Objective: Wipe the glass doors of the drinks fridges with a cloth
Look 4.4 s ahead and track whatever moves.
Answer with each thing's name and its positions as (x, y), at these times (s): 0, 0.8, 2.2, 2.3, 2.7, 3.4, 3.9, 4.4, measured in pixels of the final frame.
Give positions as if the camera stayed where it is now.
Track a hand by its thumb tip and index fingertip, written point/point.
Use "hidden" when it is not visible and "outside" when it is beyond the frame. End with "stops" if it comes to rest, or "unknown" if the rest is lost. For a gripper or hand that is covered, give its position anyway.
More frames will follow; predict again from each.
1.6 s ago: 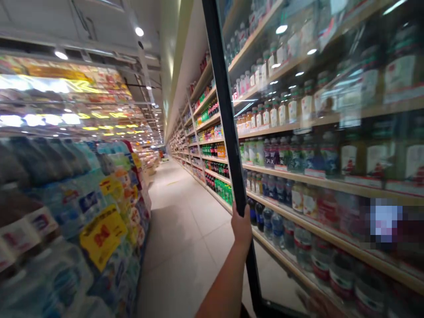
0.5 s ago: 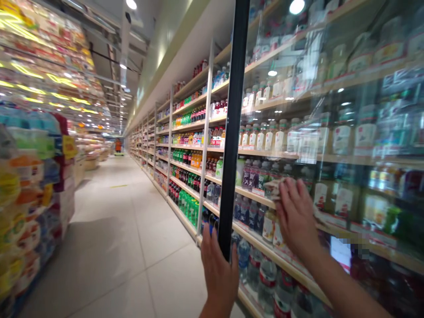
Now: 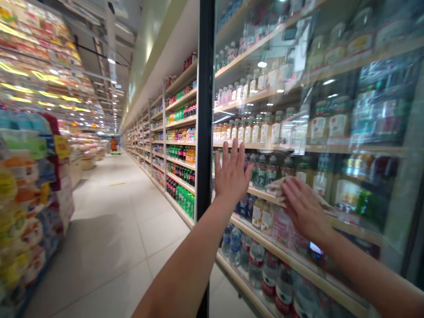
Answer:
black-framed glass fridge door: (308, 137) (308, 157) (300, 150) (297, 154) (311, 155) (314, 146) (304, 144) (304, 148)
pale patterned cleaning cloth: (290, 192) (280, 176) (274, 158) (291, 144) (305, 142) (308, 145) (277, 154) (280, 124)
right hand: (295, 195)/(289, 179) (278, 176)/(266, 159) (270, 159)/(258, 143) (277, 156)/(272, 138) (289, 158)/(286, 139) (297, 160)/(292, 141) (274, 154)/(264, 140) (272, 140)/(266, 122)

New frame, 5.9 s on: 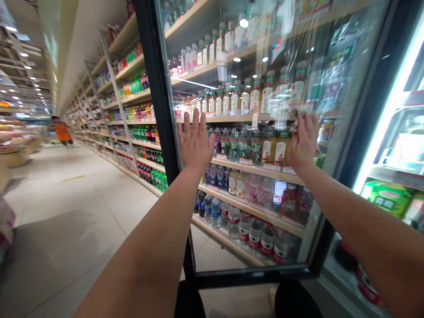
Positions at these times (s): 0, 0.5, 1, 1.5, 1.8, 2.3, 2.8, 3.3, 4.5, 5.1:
black-framed glass fridge door: (262, 110) (261, 112) (260, 112) (261, 111) (261, 111) (262, 108) (262, 107) (258, 102) stops
pale patterned cleaning cloth: (298, 126) (270, 127) (244, 95) (240, 113) (263, 114) (290, 111) (332, 110) (306, 119) (260, 128) (267, 117)
right hand: (296, 137)/(296, 118) (271, 128)/(264, 112) (240, 112)/(231, 92) (244, 116)/(230, 99) (263, 118)/(253, 100) (289, 124)/(281, 107) (321, 125)/(327, 106) (310, 126)/(312, 107) (258, 135)/(245, 121) (267, 124)/(258, 105)

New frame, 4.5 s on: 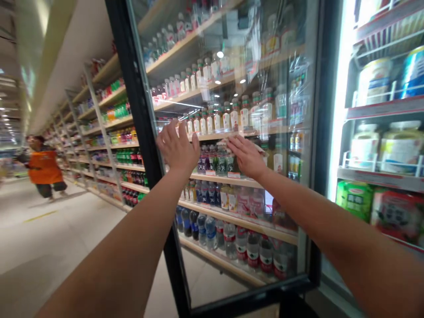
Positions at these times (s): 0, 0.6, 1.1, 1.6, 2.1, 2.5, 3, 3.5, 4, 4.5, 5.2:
black-framed glass fridge door: (235, 128) (236, 126) (236, 128) (237, 129) (238, 130) (238, 131) (238, 132) (240, 130) stops
pale patterned cleaning cloth: (238, 147) (243, 137) (231, 137) (237, 133) (240, 148) (240, 146) (253, 131) (229, 135) (229, 147) (230, 158) (228, 167)
left hand: (195, 136)/(186, 123) (208, 132)/(202, 112) (207, 132)/(204, 112) unknown
right hand: (238, 153)/(225, 142) (244, 142)/(234, 128) (229, 145)/(217, 131) (237, 143)/(226, 127) (238, 152)/(224, 141) (236, 153)/(223, 141) (250, 145)/(243, 128) (231, 144)/(234, 120) (256, 144)/(260, 127) (256, 148)/(261, 131) (256, 148)/(261, 132)

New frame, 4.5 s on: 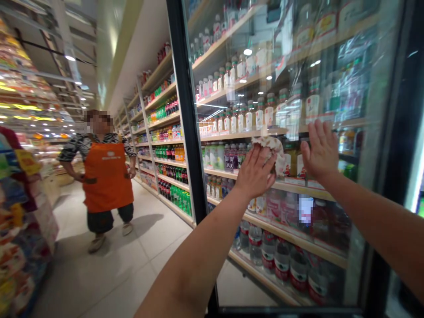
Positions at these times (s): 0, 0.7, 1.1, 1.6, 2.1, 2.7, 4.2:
pale patterned cleaning cloth: (270, 154) (270, 163) (262, 158) (259, 154) (257, 160) (259, 158) (232, 155)
left hand: (272, 171)/(275, 155) (267, 164)/(276, 155) (254, 157)/(258, 142) (255, 153)/(264, 144) (265, 169)/(272, 151) (257, 165)/(271, 155) (235, 167)/(249, 156)

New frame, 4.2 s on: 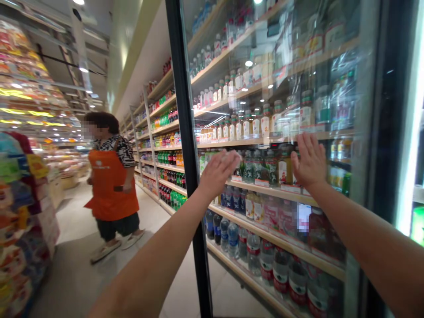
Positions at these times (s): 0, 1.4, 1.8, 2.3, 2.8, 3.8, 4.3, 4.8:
pale patterned cleaning cloth: (227, 163) (236, 161) (240, 150) (233, 144) (228, 168) (255, 143) (243, 149) (242, 171)
left hand: (229, 174)/(242, 165) (235, 170)/(249, 158) (243, 163)/(256, 150) (238, 159)/(250, 144) (226, 173)/(239, 159) (259, 161)/(272, 151) (247, 164)/(260, 152) (234, 172)/(250, 165)

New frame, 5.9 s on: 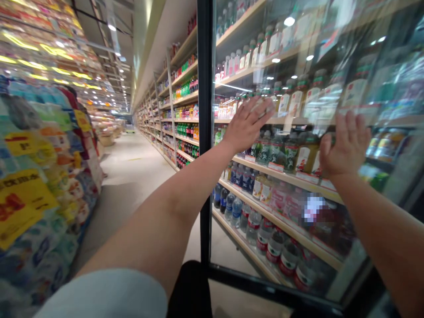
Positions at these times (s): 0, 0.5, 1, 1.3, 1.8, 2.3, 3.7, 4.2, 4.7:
black-framed glass fridge door: (301, 115) (293, 120) (302, 114) (302, 112) (287, 117) (292, 117) (295, 117) stops
pale patterned cleaning cloth: (257, 113) (261, 122) (268, 119) (253, 118) (289, 100) (284, 114) (307, 97) stops
left hand: (252, 125)/(270, 110) (253, 130)/(266, 118) (254, 129)/(272, 108) (251, 121)/(254, 94) (251, 118)/(244, 90) (247, 127)/(245, 104) stops
right hand: (324, 139)/(339, 115) (326, 141)/(343, 114) (300, 128)/(304, 100) (250, 125)/(244, 100) (288, 104)/(289, 90) (285, 119)/(279, 106) (304, 109)/(310, 89) stops

